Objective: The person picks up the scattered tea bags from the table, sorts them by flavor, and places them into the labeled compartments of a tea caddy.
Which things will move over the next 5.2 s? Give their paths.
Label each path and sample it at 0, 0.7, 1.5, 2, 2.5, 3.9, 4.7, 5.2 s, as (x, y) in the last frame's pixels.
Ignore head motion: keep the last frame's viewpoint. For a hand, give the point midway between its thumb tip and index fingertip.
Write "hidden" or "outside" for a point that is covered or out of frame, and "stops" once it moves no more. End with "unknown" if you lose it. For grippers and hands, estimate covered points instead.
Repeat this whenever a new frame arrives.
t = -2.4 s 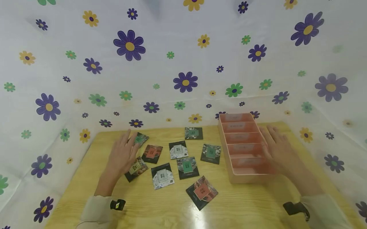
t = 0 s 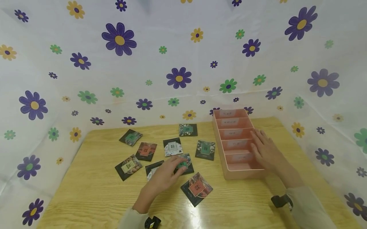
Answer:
red and black tea bag: (197, 189) (197, 189) (195, 189) (195, 180) (195, 171) (198, 156) (205, 147) (211, 142)
left hand: (188, 163) (196, 174) (198, 184) (197, 173) (195, 165) (195, 149) (202, 141) (207, 137)

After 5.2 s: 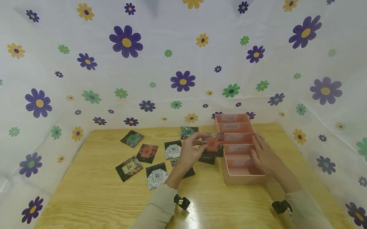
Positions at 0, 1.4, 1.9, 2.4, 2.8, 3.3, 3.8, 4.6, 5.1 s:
red and black tea bag: (213, 145) (236, 143) (237, 145) (238, 148) (236, 152) stops
left hand: (209, 140) (231, 138) (232, 140) (232, 145) (230, 147) (228, 146) (209, 138) (205, 142) (207, 146)

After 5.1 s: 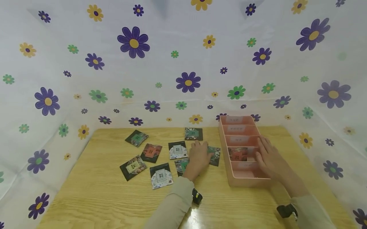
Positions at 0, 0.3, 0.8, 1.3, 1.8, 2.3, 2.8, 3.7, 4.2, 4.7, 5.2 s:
green and black tea bag: (212, 156) (213, 157) (211, 156) (209, 155) (208, 152) (207, 149) (207, 145) (211, 137) (218, 133) (224, 127) (230, 121)
left hand: (211, 147) (212, 150) (211, 152) (206, 151) (206, 148) (206, 146) (205, 142) (209, 135) (214, 130) (219, 126) (225, 120)

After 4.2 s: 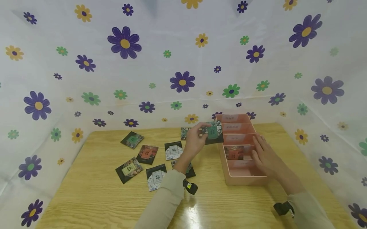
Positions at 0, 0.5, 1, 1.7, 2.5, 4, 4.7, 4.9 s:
green and black tea bag: (213, 132) (219, 127) (225, 120) (229, 121) (229, 125) (228, 130) stops
left hand: (210, 130) (215, 125) (220, 119) (225, 119) (224, 124) (221, 132) (214, 137) (209, 138)

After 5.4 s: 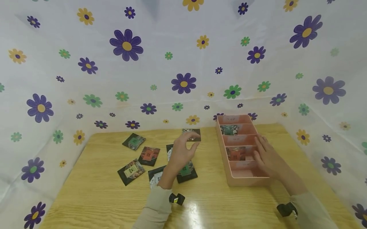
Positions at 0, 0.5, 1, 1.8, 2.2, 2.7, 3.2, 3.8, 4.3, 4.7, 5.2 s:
white and black tea bag: (170, 152) (170, 152) (170, 152) (178, 152) (176, 151) (176, 146) (179, 141) (183, 139) (187, 139) (191, 139) (198, 140)
left hand: (200, 139) (187, 138) (180, 145) (181, 151) (178, 150) (176, 142) (180, 138) (182, 135) (185, 136) (188, 135) (198, 136)

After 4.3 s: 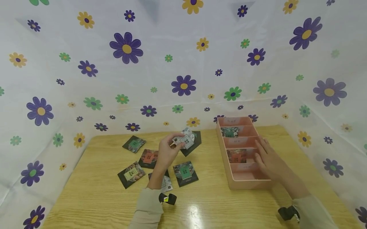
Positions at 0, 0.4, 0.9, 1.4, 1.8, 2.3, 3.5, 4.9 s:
white and black tea bag: (188, 141) (191, 142) (198, 142) (209, 140) (215, 138) (222, 135) (235, 135) (233, 143)
left hand: (185, 139) (189, 137) (199, 138) (208, 136) (214, 134) (219, 131) (230, 132) (231, 139)

